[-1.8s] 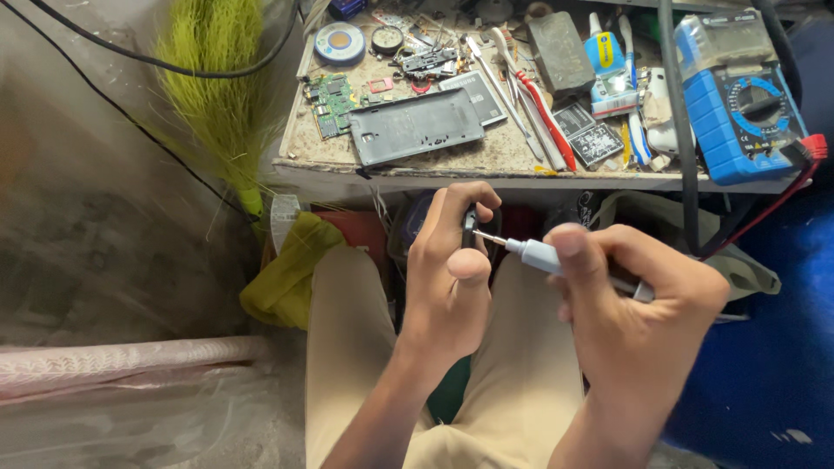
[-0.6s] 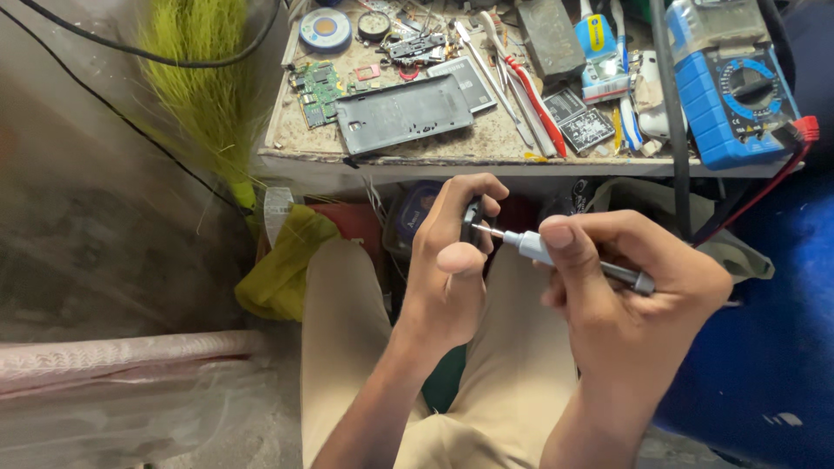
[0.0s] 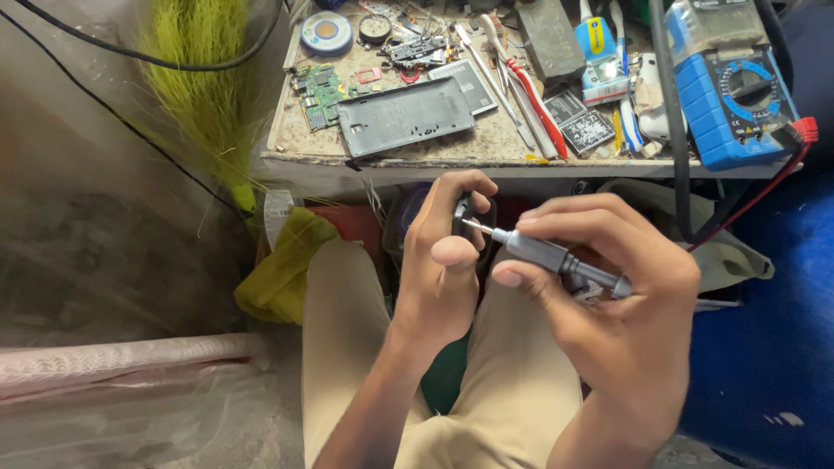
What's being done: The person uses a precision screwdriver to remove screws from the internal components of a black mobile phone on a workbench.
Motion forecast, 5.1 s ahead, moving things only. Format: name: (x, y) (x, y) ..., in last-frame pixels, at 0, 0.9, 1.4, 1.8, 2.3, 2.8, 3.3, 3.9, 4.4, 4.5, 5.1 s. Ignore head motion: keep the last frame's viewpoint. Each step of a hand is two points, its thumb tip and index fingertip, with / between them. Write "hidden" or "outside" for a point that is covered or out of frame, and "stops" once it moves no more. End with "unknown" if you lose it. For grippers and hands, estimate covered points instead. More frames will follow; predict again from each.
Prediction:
black mobile phone: (461, 219) (460, 214) (460, 214) (458, 207) (459, 224) (486, 265) (499, 280) (288, 216) (288, 196) (298, 193) (389, 192)
grey precision screwdriver: (547, 255) (546, 240) (547, 237) (545, 231) (535, 239) (566, 255) (623, 231) (552, 101) (548, 88) (550, 91) (575, 131)
left hand: (461, 244)/(487, 191) (458, 246)/(480, 183) (466, 243)/(476, 179) (466, 220)/(475, 174) (451, 239)/(487, 183) (417, 256)/(524, 195) (402, 211)/(535, 199) (175, 241)/(251, 167) (208, 198)/(261, 135) (217, 196)/(267, 134) (311, 170)/(384, 119)
right hand: (525, 247)/(545, 230) (522, 226)/(537, 229) (520, 247)/(538, 224) (518, 241)/(535, 222) (533, 213)/(547, 224) (532, 238)/(571, 202) (602, 225)/(639, 227) (558, 87)/(614, 60) (519, 82)/(587, 37) (523, 83)/(589, 30) (561, 133)/(661, 80)

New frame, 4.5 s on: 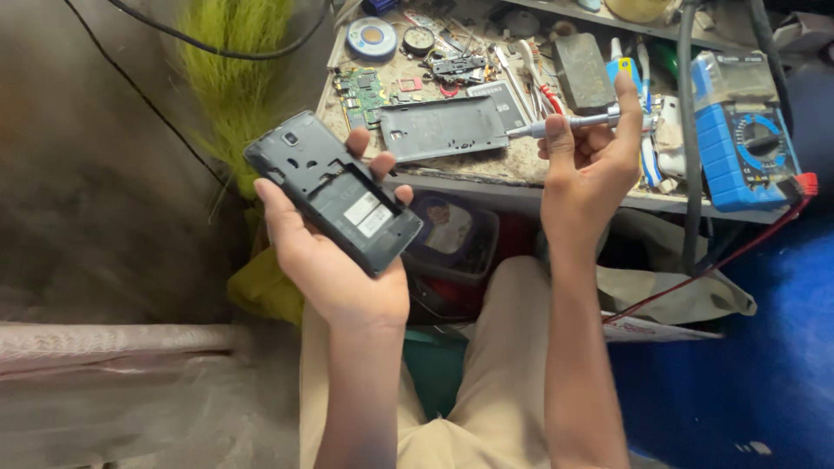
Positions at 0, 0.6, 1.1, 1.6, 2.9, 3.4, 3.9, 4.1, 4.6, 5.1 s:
black mobile phone: (334, 193) (423, 200) (515, 241) (512, 238) (520, 241) (521, 242) (522, 242) (525, 242) (544, 246) (546, 246)
grey precision screwdriver: (576, 122) (607, 162) (659, 195) (657, 191) (656, 186) (658, 187) (663, 190) (664, 192) (691, 210) (693, 210)
left hand: (256, 187)/(309, 130) (353, 171)/(426, 130) (448, 196)/(513, 142) (442, 197)/(505, 139) (456, 198)/(516, 141) (457, 201)/(515, 143) (467, 200)/(519, 143) (472, 206)/(518, 146) (513, 221)/(545, 152) (523, 227)/(545, 162)
right hand: (552, 112)/(618, 72) (598, 163)/(689, 126) (646, 199)/(745, 192) (638, 194)/(746, 184) (641, 191)/(744, 175) (645, 193)/(752, 169) (648, 195)/(753, 179) (650, 196)/(755, 184) (683, 206)/(745, 212) (686, 197)/(736, 219)

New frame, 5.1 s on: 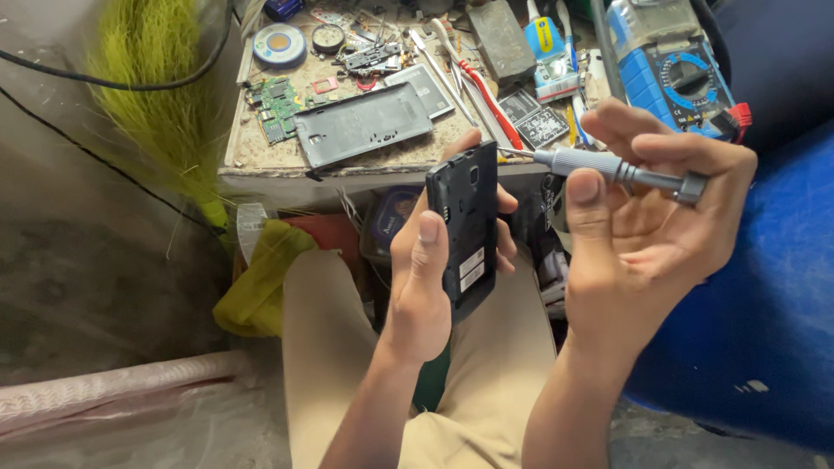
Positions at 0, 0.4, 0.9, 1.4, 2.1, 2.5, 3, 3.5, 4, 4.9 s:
black mobile phone: (468, 228) (472, 230) (451, 221) (432, 212) (440, 215) (442, 224) (444, 225) (443, 228) (452, 241) (416, 360)
grey precision screwdriver: (602, 167) (594, 174) (545, 185) (508, 177) (525, 187) (533, 192) (538, 193) (511, 194) (535, 207) (462, 335)
left hand: (423, 215)/(465, 141) (436, 212)/(472, 144) (428, 200)/(459, 146) (414, 201)/(442, 147) (420, 212)/(450, 155) (420, 213)/(454, 162) (412, 213)/(454, 162) (417, 217)/(450, 164) (430, 232)/(461, 184) (433, 365)/(427, 321)
right hand: (589, 155)/(649, 169) (567, 163)/(620, 174) (512, 179)/(532, 154) (512, 157)/(520, 182) (499, 174)/(517, 174) (504, 174)/(518, 172) (516, 200)/(531, 175) (514, 176)/(542, 217) (518, 209)/(536, 200) (456, 340)/(459, 334)

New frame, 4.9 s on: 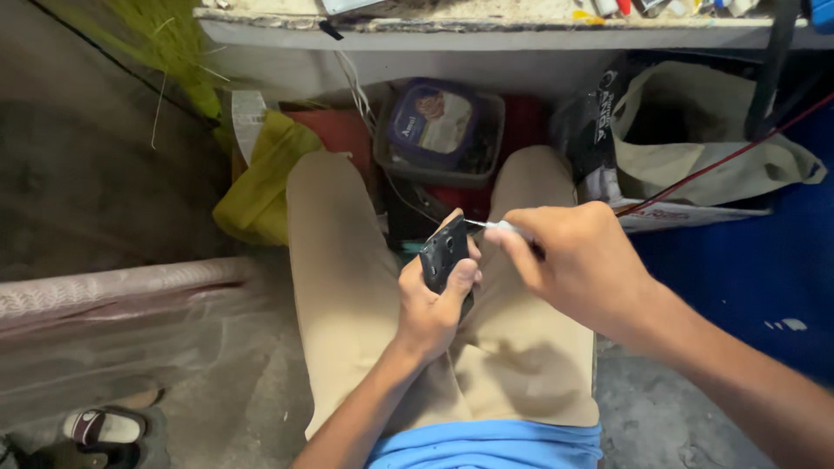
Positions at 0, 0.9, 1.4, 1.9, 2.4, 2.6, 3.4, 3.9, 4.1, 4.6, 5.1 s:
black mobile phone: (446, 258) (499, 99) (528, 6) (530, 4) (527, 7) (531, 7) (531, 7) outside (548, 2) outside (552, 2)
grey precision screwdriver: (506, 231) (624, 39) outside outside outside outside outside outside outside outside outside
left hand: (468, 263)/(458, 216) (540, 104)/(531, 29) (572, 4)/outside outside outside outside (577, 3)/outside outside outside outside (595, 6)/outside
right hand: (498, 236)/(502, 229) (600, 79)/(638, 28) outside outside outside outside outside outside outside outside outside

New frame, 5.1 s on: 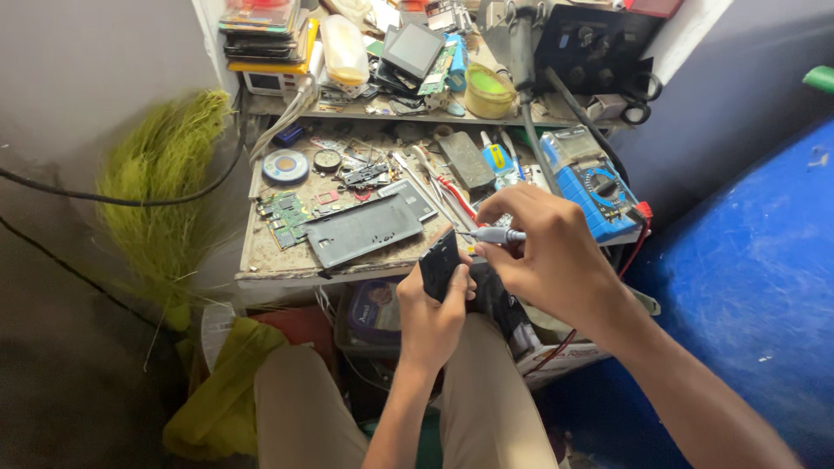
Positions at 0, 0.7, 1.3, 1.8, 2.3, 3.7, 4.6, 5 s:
left hand: (463, 267)/(467, 260) (464, 265)/(463, 242) (465, 268)/(459, 234) (464, 269)/(461, 242) (462, 269)/(464, 247) (460, 265)/(464, 253) (460, 263)/(463, 249) (457, 263)/(462, 257)
right hand: (481, 245)/(482, 215) (478, 234)/(491, 227) (483, 251)/(489, 234) (480, 249)/(489, 235) (480, 249)/(489, 234) (478, 246)/(490, 231) (476, 243)/(485, 227) (492, 246)/(481, 225)

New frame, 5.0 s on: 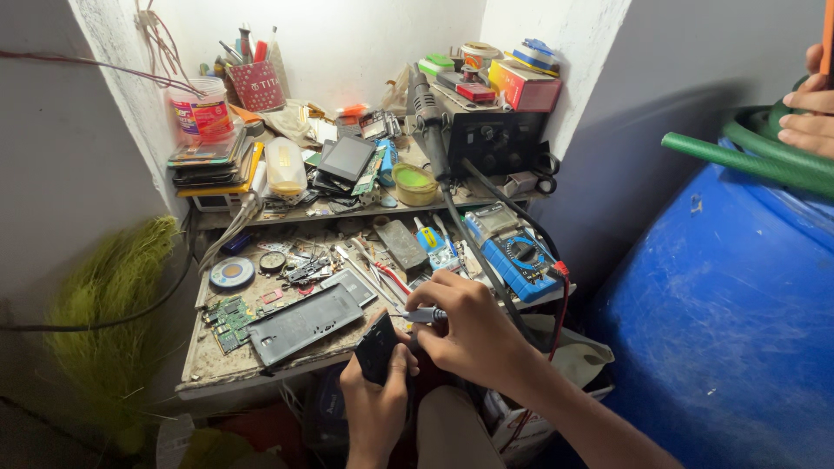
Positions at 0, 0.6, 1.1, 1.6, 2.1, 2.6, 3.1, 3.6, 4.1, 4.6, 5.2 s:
black mobile phone: (377, 349) (376, 351) (375, 355) (373, 358) (374, 358) (372, 357) (370, 357) (370, 359) (367, 360) (372, 355) (352, 386)
grey precision screwdriver: (422, 315) (425, 315) (422, 320) (420, 319) (422, 319) (420, 318) (424, 313) (419, 318) (416, 321) (418, 321) (441, 304)
left hand: (402, 347)/(407, 340) (402, 348)/(406, 341) (401, 351)/(402, 336) (400, 351)/(402, 335) (400, 351)/(403, 341) (398, 354)/(395, 330) (397, 352)/(403, 346) (396, 355)/(400, 347) (393, 356)/(394, 338) (392, 353)/(386, 328) (286, 364)/(349, 332)
right hand: (425, 326)/(412, 309) (407, 324)/(411, 310) (409, 331)/(413, 313) (407, 333)/(414, 313) (405, 332)/(415, 307) (403, 328)/(412, 306) (402, 319)/(415, 311) (400, 322)/(401, 291) (397, 335)/(402, 305) (409, 326)/(421, 318) (435, 315)/(437, 298)

